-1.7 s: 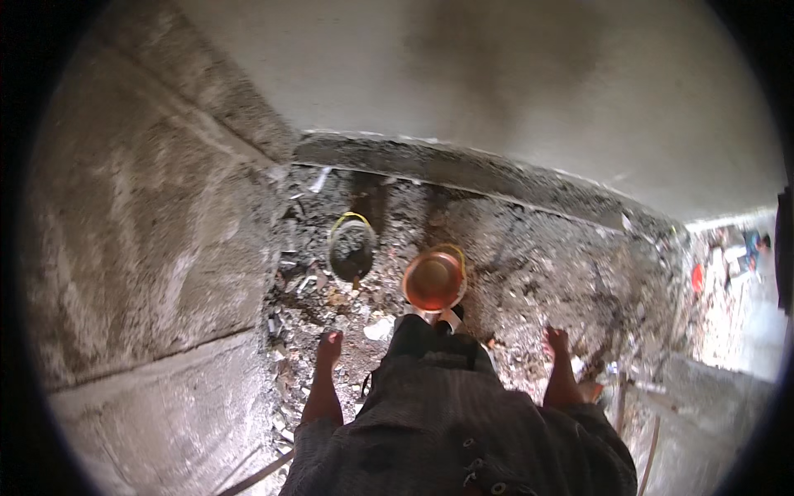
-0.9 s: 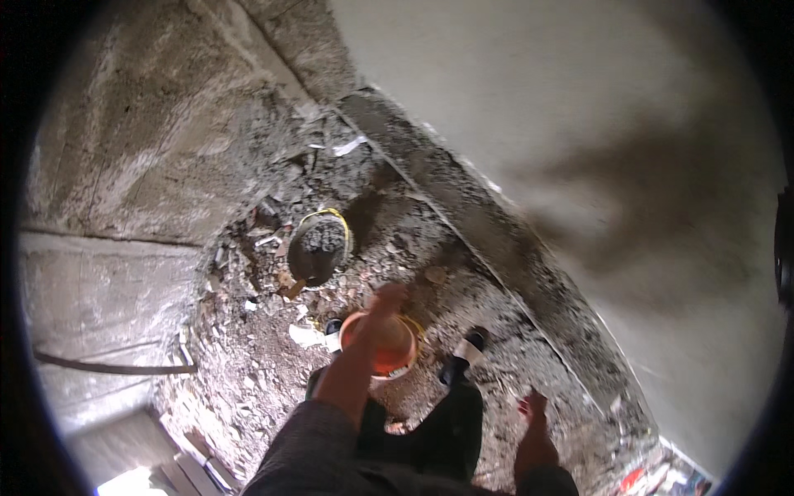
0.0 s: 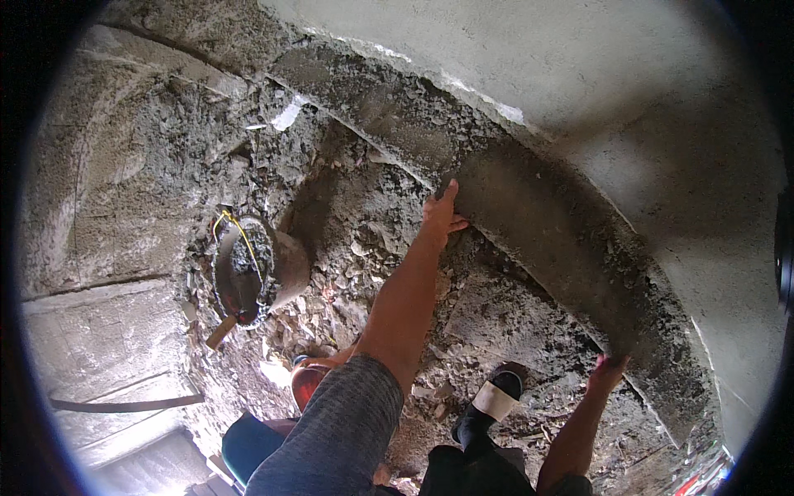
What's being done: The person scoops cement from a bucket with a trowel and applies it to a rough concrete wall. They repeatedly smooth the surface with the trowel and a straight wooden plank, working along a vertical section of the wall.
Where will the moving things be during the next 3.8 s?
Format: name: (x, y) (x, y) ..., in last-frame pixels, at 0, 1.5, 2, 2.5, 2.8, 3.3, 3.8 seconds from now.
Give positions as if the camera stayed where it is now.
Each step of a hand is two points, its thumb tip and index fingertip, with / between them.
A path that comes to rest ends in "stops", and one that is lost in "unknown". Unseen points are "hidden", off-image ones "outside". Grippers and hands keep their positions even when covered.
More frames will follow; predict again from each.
long cement-coated wooden plank: (527, 211) (167, 464) (141, 426) (130, 396) (135, 370) (125, 322) (163, 254)
left hand: (455, 183)/(436, 195) (152, 475)/(168, 476) (143, 428)/(154, 433) (135, 397)/(146, 400) (144, 376)/(159, 379) (149, 360)/(157, 360) (171, 329)/(176, 325)

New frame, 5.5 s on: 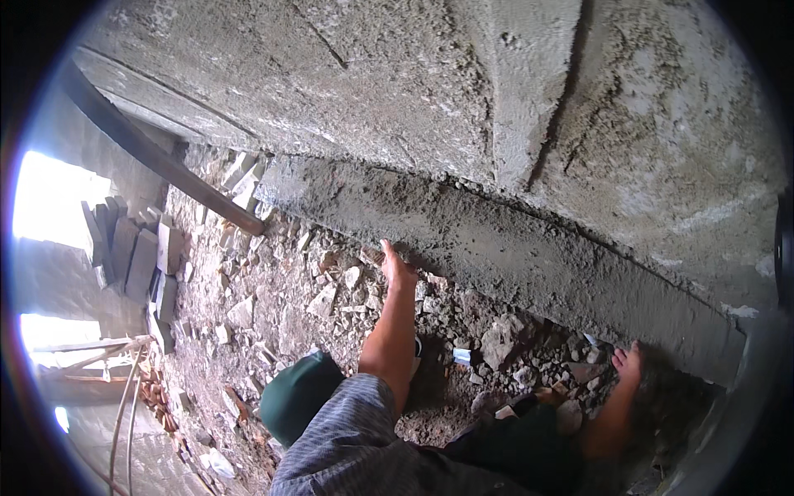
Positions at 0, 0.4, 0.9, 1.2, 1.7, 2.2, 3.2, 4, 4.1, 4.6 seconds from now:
long cement-coated wooden plank: (502, 248) (490, 245) (595, 276) (607, 284) (621, 284) (588, 299) stops
left hand: (380, 241)/(392, 244) (382, 241)/(395, 246) (372, 226)/(391, 229) (377, 220)/(390, 225) (385, 218)/(403, 223) (375, 221)/(366, 229) outside outside outside (582, 413)/(573, 414)
right hand: (635, 342)/(630, 344) (634, 348)/(631, 347) (636, 340)/(626, 341) (634, 345)/(624, 342) (644, 346)/(634, 345) (636, 339)/(621, 341) outside outside outside (562, 495)/(568, 491)

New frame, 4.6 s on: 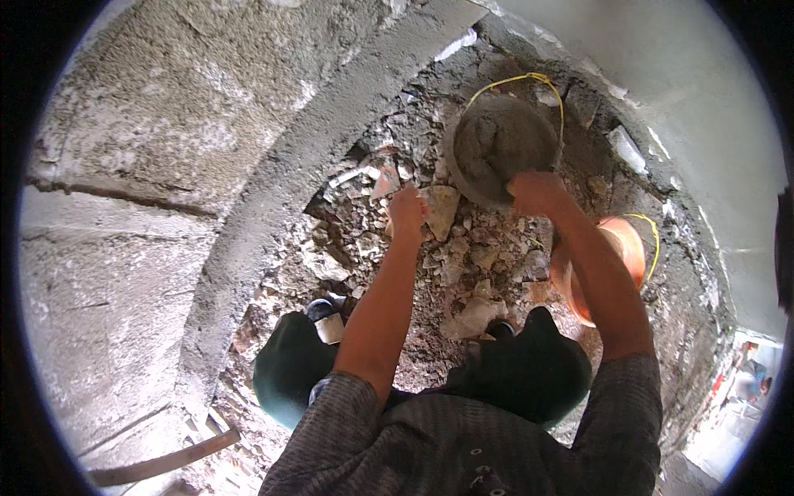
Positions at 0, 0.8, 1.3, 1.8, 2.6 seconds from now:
wooden-handled trowel: (506, 177) (502, 239) (496, 193) (522, 195) (484, 224)
left hand: (411, 185)/(419, 194) (434, 229)/(446, 230) (432, 231)/(448, 237) (442, 233)/(456, 256) (432, 235)/(437, 250)
right hand: (519, 207)/(523, 199) (530, 270)/(549, 251) (509, 220)/(515, 209) (542, 222)/(558, 213) (482, 250)/(489, 255)

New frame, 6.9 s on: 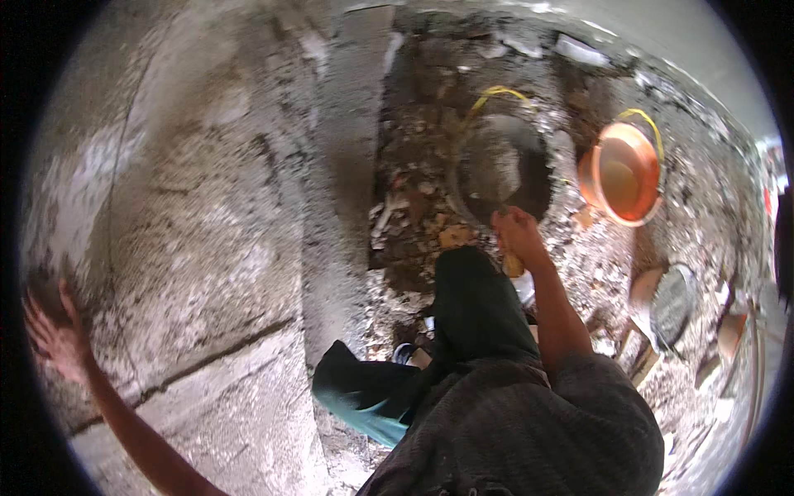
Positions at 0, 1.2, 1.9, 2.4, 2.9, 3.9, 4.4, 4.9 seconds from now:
wooden-handled trowel: (500, 196) (505, 179) (440, 80) (435, 200) (503, 196) (251, 261) (555, 176) (494, 196)
right hand: (499, 213)/(498, 219) (506, 213)/(509, 213) (416, 109)/(419, 104) (455, 242)/(458, 228) (507, 220)/(511, 226) (258, 286)/(255, 267) (571, 200)/(572, 191) (499, 221)/(504, 230)

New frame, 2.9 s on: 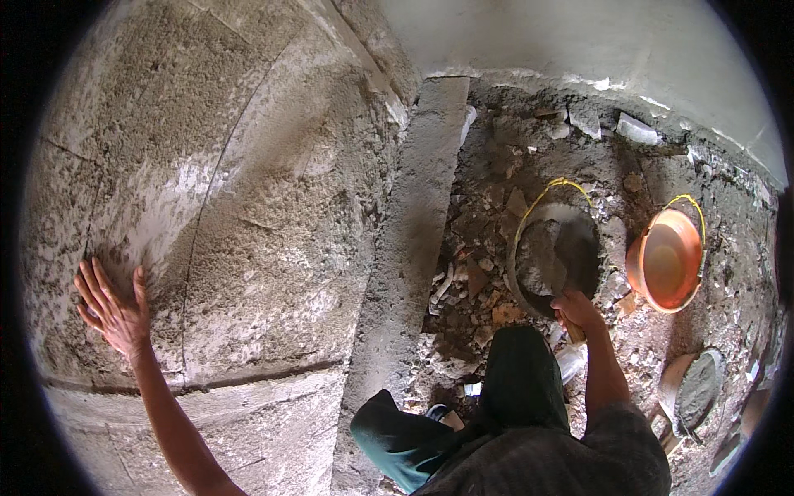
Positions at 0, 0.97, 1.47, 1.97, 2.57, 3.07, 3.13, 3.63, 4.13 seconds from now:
wooden-handled trowel: (552, 279) (317, 303) (602, 262) (544, 279) (563, 266) (371, 130) (324, 220) (593, 255) (557, 263)
right hand: (553, 302)/(556, 307) (319, 326)/(320, 309) (614, 285)/(616, 277) (545, 302)/(549, 311) (560, 287)/(552, 284) (363, 187)/(372, 176) (328, 258)/(332, 242) (591, 285)/(597, 283) (557, 286)/(556, 295)

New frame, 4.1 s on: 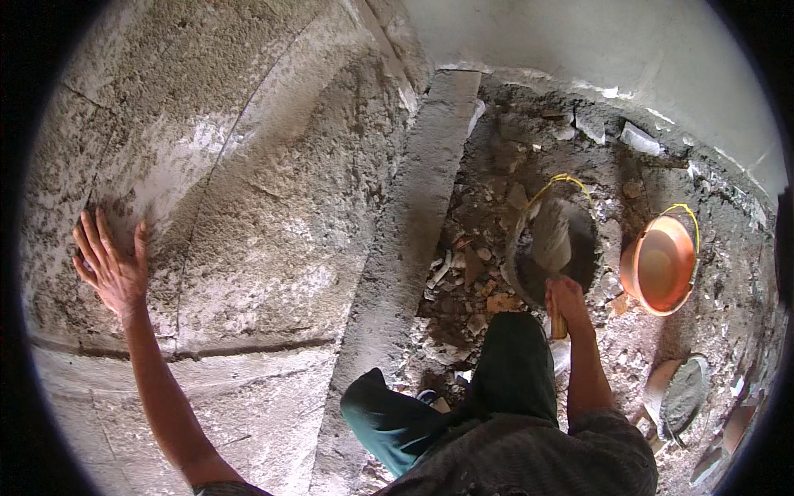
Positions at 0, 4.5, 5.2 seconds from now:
wooden-handled trowel: (552, 258) (571, 252) (357, 120)
left hand: (136, 226)/(93, 205) (159, 80)/(162, 45) (194, 61)/(182, 20)
right hand: (551, 280)/(549, 289) (568, 277)/(558, 278) (351, 150)/(353, 146)

